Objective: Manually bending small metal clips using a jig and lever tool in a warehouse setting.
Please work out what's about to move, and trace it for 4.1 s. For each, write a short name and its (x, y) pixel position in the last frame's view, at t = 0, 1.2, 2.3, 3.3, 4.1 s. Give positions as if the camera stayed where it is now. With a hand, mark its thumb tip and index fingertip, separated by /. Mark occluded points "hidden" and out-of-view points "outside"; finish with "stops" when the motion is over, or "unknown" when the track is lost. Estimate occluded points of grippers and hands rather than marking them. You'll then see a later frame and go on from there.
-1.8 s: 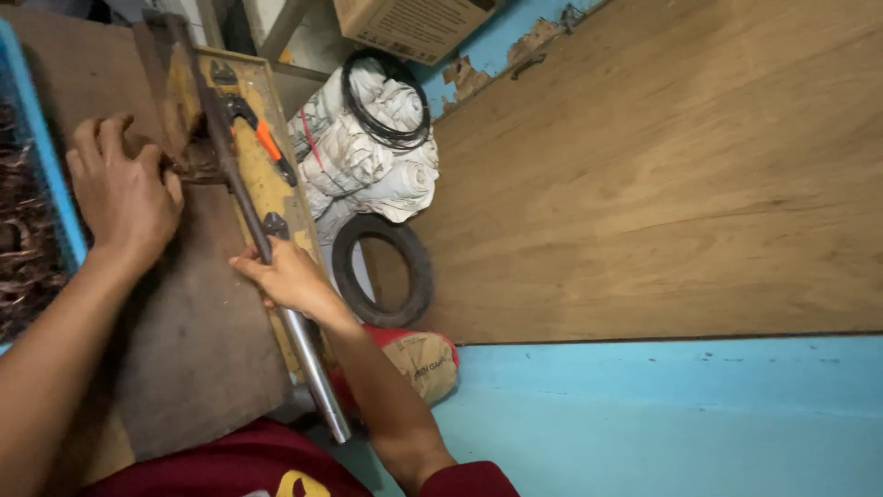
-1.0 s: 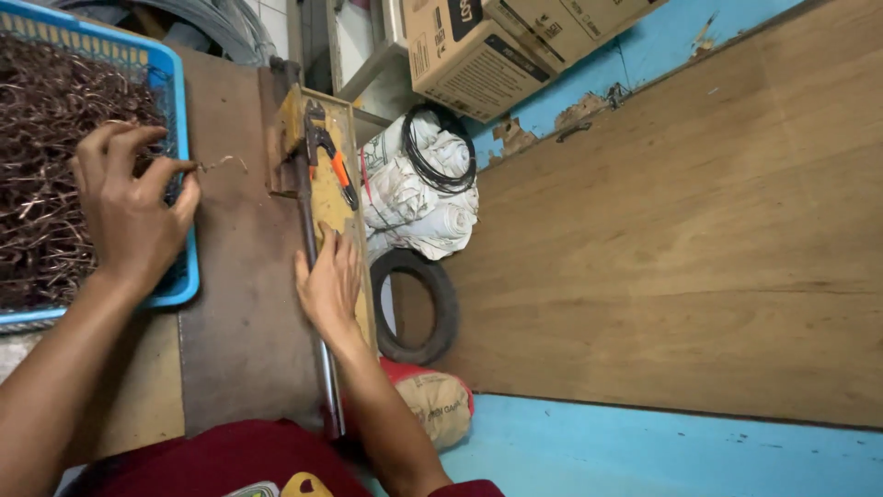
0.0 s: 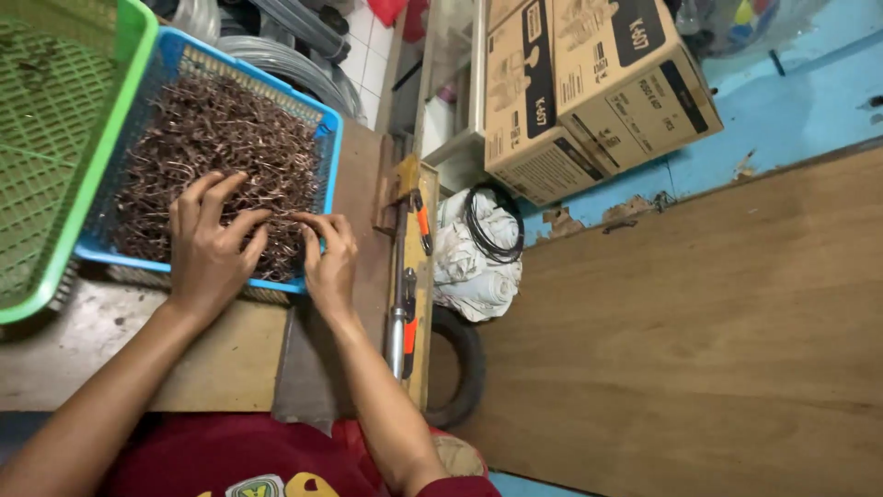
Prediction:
left hand: (261, 225)/(262, 219) (101, 158)/(98, 142) (80, 145)/(63, 126) (78, 150)/(56, 108) (56, 85)/(16, 61)
right hand: (305, 226)/(294, 215) (297, 133)/(293, 127) (63, 74)/(66, 59) (49, 87)/(35, 56) (57, 63)/(40, 28)

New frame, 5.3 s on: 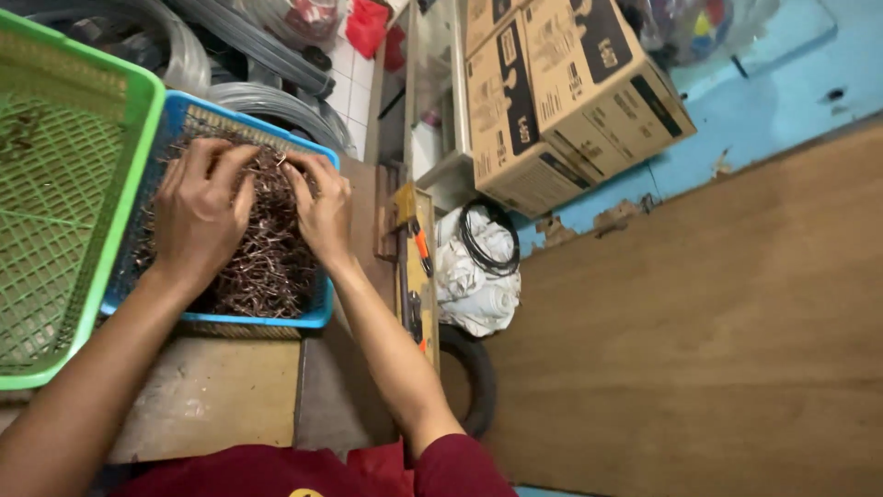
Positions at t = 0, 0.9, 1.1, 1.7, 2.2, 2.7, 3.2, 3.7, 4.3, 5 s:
long metal lever with silver handle: (404, 297) (404, 297) (401, 305) (424, 301) (446, 294) (433, 301) (411, 314) (398, 318) (396, 317) (386, 329)
small copper wire clip: (272, 162) (384, 261) (376, 258) (369, 248) (378, 233) (386, 228) (386, 232) (390, 230) (390, 230) hidden
left hand: (247, 178)/(251, 154) (371, 261)/(366, 255) (370, 251)/(361, 247) (362, 242)/(350, 239) (368, 230)/(359, 232) (377, 225)/(371, 224) (376, 225)/(371, 223) (407, 279)/(401, 290) (409, 274)/(405, 283) (406, 296)/(395, 295)
right hand: (285, 167)/(282, 158) (397, 271)/(397, 257) (411, 299)/(419, 289) (418, 302)/(414, 303) (442, 289)/(437, 283) (429, 304)/(423, 297) (402, 323)/(405, 327) (390, 325)/(393, 328) (389, 345)/(395, 359) (382, 355)/(383, 364)

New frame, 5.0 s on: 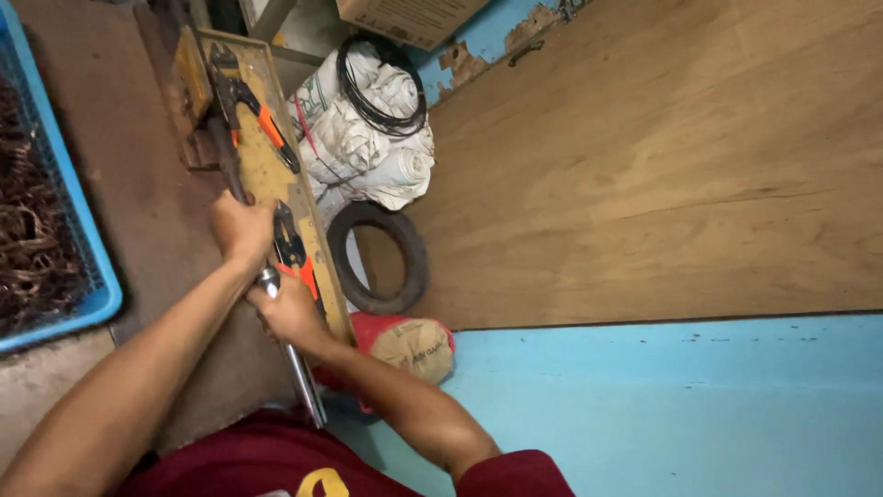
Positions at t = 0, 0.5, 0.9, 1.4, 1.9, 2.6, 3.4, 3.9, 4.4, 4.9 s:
long metal lever with silver handle: (257, 248) (254, 240) (261, 245) (256, 229) (252, 236) (278, 233) (265, 236) (267, 235) (239, 227) (239, 227)
small copper wire clip: hidden hidden hidden hidden (177, 117) (204, 160) hidden hidden hidden hidden
left hand: (269, 201)/(253, 203) (265, 203)/(253, 205) (275, 209)/(260, 212) (220, 165)/(167, 148) (152, 118)/(156, 123) (193, 166)/(181, 170) outside outside outside outside
right hand: (249, 292)/(256, 301) (248, 290)/(255, 299) (256, 286)/(260, 278) (237, 275)/(268, 251) (238, 257)/(237, 268) (264, 250)/(261, 253) (250, 248)/(245, 253) (247, 228)/(272, 188) (128, 226)/(137, 167) outside

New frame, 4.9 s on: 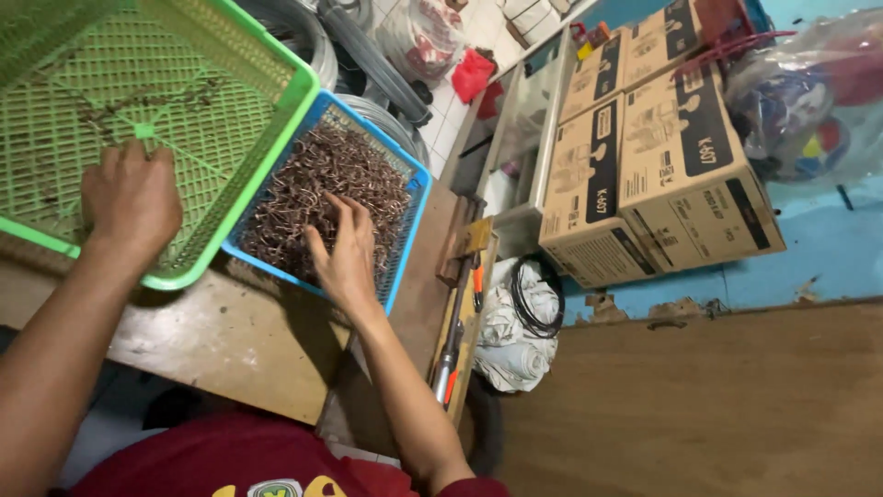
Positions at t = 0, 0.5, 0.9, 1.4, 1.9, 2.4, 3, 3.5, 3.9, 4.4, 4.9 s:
long metal lever with silver handle: (454, 324) (454, 324) (454, 324) (454, 324) (454, 324) (454, 324) (454, 324) (447, 336) (474, 339) (528, 326) (523, 320)
small copper wire clip: hidden hidden hidden hidden (197, 134) (348, 176) (470, 254) (486, 272) (468, 276) (488, 264) (477, 257)
left hand: (157, 191)/(159, 168) (103, 208)/(85, 200) (99, 200)/(79, 190) (105, 193)/(95, 187) (186, 135)/(190, 118) (316, 180)/(321, 165) (421, 239)/(420, 235) (427, 259)/(418, 257) (426, 261)/(422, 259) (439, 258)/(436, 256) (439, 253)/(439, 250)
right hand: (310, 228)/(328, 196) (194, 214)/(207, 185) (180, 213)/(191, 190) (159, 196)/(172, 180) (221, 130)/(243, 111) (352, 180)/(339, 182) (446, 251)/(439, 244) (428, 344)/(428, 347) (449, 348)/(454, 354) (505, 330)/(505, 326) (502, 332)/(500, 323)

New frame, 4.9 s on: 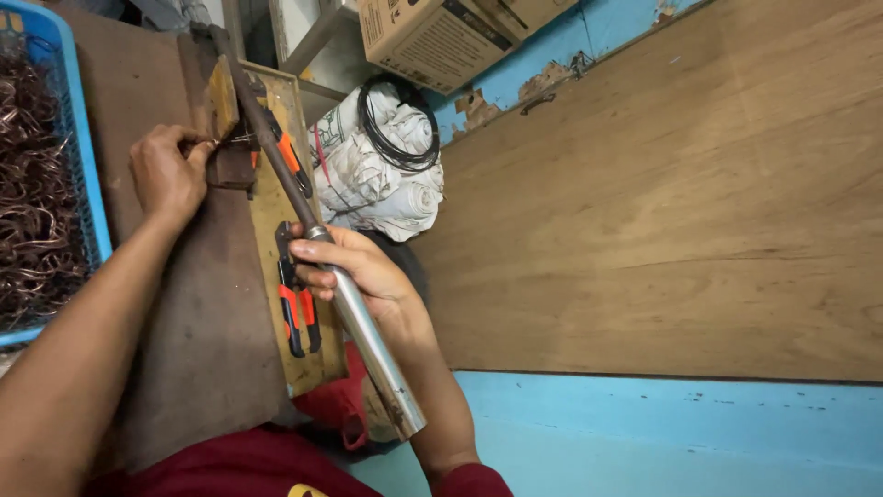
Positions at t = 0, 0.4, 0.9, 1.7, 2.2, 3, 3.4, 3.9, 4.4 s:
long metal lever with silver handle: (312, 225) (305, 235) (281, 256) (280, 254) (279, 256) (277, 254) (274, 253) stops
small copper wire clip: (228, 141) (226, 136) (236, 135) (239, 137) (239, 141) (242, 139) (249, 138) stops
left hand: (206, 143)/(204, 138) (202, 135)/(200, 134) (207, 135)/(209, 132) (209, 135)/(209, 129) (213, 139)/(211, 136) (212, 137)/(208, 136) (200, 144)/(158, 110) (272, 184)/(273, 203) (267, 188)/(275, 208)
right hand: (297, 250)/(292, 236) (292, 263)/(292, 250) (262, 293)/(275, 289) (271, 270)/(281, 293) (268, 276)/(281, 295) (266, 275)/(277, 294) (261, 275)/(263, 290) (259, 279)/(258, 294) (265, 284)/(262, 297)

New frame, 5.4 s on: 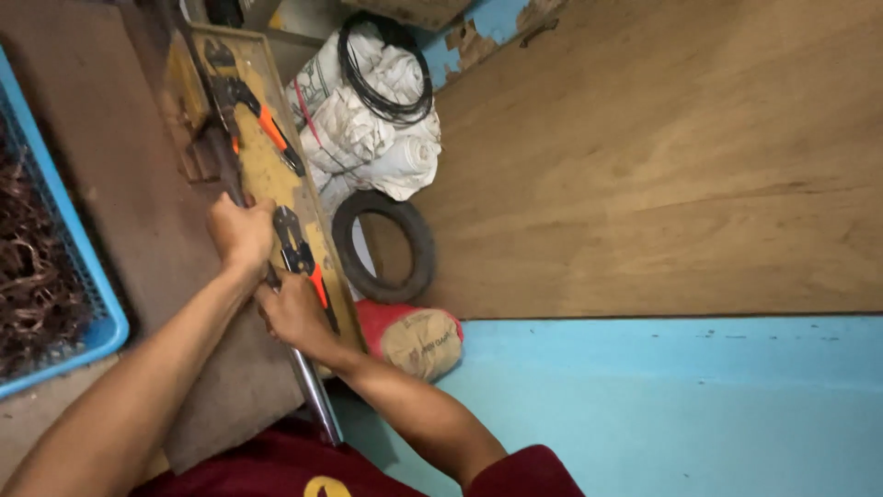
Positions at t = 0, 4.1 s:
long metal lever with silver handle: (261, 255) (300, 264)
left hand: (262, 202)/(252, 206) (185, 138)/(182, 124)
right hand: (261, 284)/(259, 303) (284, 289)/(298, 239)

